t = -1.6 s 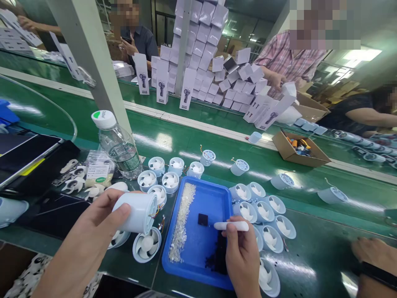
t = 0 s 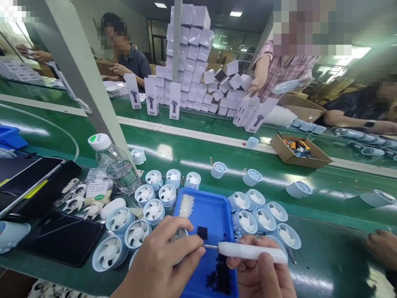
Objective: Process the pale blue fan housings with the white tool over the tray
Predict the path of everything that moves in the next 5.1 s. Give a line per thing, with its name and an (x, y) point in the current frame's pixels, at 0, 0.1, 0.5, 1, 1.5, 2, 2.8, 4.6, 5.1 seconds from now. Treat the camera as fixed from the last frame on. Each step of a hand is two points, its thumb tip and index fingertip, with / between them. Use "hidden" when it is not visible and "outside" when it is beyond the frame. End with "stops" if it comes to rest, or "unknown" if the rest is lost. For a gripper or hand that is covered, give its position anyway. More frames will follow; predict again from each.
white pen-shaped tool: hidden (259, 254) (267, 261) (237, 262) (233, 268) (231, 264) (220, 238) hidden hidden
pale blue fan housing: (178, 243) (178, 240) (176, 238) (174, 233) (170, 228) (131, 222) (151, 227) (168, 232) (157, 240)
left hand: (196, 243)/(203, 248) (196, 239)/(201, 246) (204, 238)/(201, 245) (200, 245)/(200, 255) (179, 189)/(180, 208) (121, 200)/(125, 196) (149, 210)/(152, 207) (166, 217)/(163, 226) (148, 215)/(153, 228)

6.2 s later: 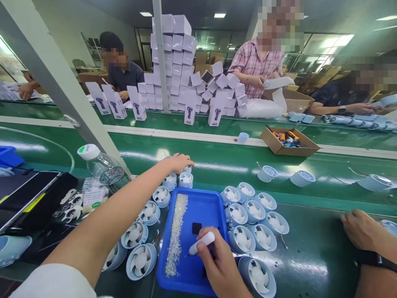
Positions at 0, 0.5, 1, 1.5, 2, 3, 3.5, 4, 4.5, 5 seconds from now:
white pen-shaped tool: (202, 243) (196, 253) (212, 258) (205, 257) (213, 262) hidden hidden (177, 238) (206, 229) (198, 225)
pale blue fan housing: (187, 169) (187, 151) (129, 194) (111, 211) (108, 214) (137, 217) (137, 220) (177, 173) (189, 159) (178, 167)
left hand: (189, 173)/(192, 167) (190, 159)/(193, 142) (144, 197)/(131, 178) (128, 209)/(117, 193) (127, 210)/(117, 194) (152, 201)/(158, 203) (157, 200)/(159, 212) unknown
right hand: (200, 241)/(197, 244) (191, 250)/(190, 254) (210, 257)/(207, 253) (203, 254)/(201, 251) (208, 258)/(208, 260) unknown

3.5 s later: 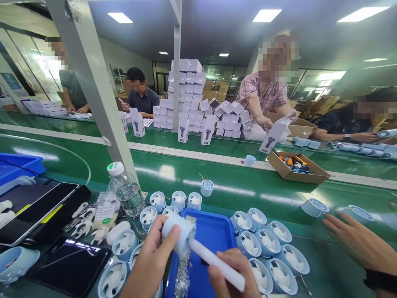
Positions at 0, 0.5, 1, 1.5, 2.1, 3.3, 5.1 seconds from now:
white pen-shaped tool: hidden (194, 261) (220, 257) (211, 252) (211, 254) (237, 283) hidden
pale blue fan housing: (178, 233) (196, 193) (202, 179) (236, 193) stops
pale blue fan housing: (194, 201) (194, 201) (194, 201) (199, 195) (154, 206) (140, 233) hidden

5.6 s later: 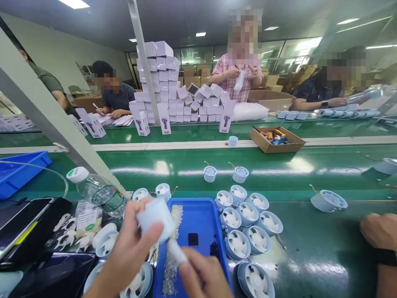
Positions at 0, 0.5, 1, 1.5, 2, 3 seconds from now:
white pen-shaped tool: (177, 252) (192, 237) (190, 240) (226, 250) (233, 246) (211, 250)
pale blue fan housing: (156, 220) (172, 174) (160, 180) stops
pale blue fan housing: (163, 192) (163, 192) (163, 194) (137, 183) (115, 220) (118, 230)
left hand: (158, 213)/(150, 208) (180, 177)/(180, 169) (170, 197)/(170, 188) (135, 181)/(132, 173) (106, 216)/(107, 211) (114, 221)/(117, 214)
right hand: (191, 257)/(181, 254) (191, 234)/(189, 234) (188, 239)/(188, 239) (225, 249)/(225, 235) (312, 215)/(325, 221) (210, 253)/(207, 241)

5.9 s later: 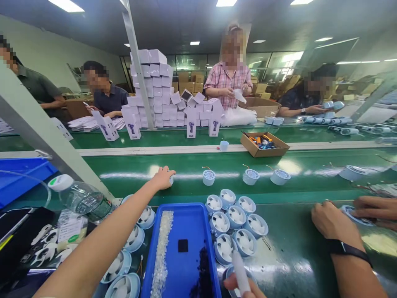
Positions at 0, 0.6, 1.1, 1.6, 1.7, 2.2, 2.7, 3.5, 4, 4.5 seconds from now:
white pen-shaped tool: (241, 273) (273, 279) (234, 269) (233, 269) (232, 269) (220, 263) (214, 261) (180, 233) (182, 224) (197, 230)
pale blue fan housing: (170, 178) (175, 178) (175, 178) (179, 179) (178, 180) (171, 186) stops
pale blue fan housing: (146, 217) (146, 217) (146, 217) (146, 217) (146, 217) (146, 217) (146, 217) (112, 227) (80, 236) hidden
left hand: (177, 179)/(176, 173) (203, 238)/(196, 230) (179, 195)/(177, 192) (186, 182)/(185, 177) (186, 182)/(185, 176) (181, 194)/(181, 189) (165, 213)/(168, 201) unknown
right hand: (263, 241)/(253, 237) (342, 199)/(328, 209) (275, 236)/(268, 225) unknown

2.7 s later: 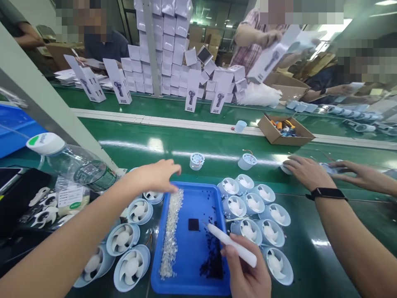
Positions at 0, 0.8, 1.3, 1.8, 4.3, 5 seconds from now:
white pen-shaped tool: (231, 244) (195, 213) (196, 204) (213, 212) (187, 216) (199, 199)
pale blue fan housing: (153, 195) (115, 204) (77, 212) hidden (169, 178) (167, 156)
right hand: (228, 243)/(230, 237) (193, 212)/(190, 210) (194, 207)/(194, 210) (211, 209)/(209, 211) (193, 229)/(182, 219) (199, 197)/(196, 194)

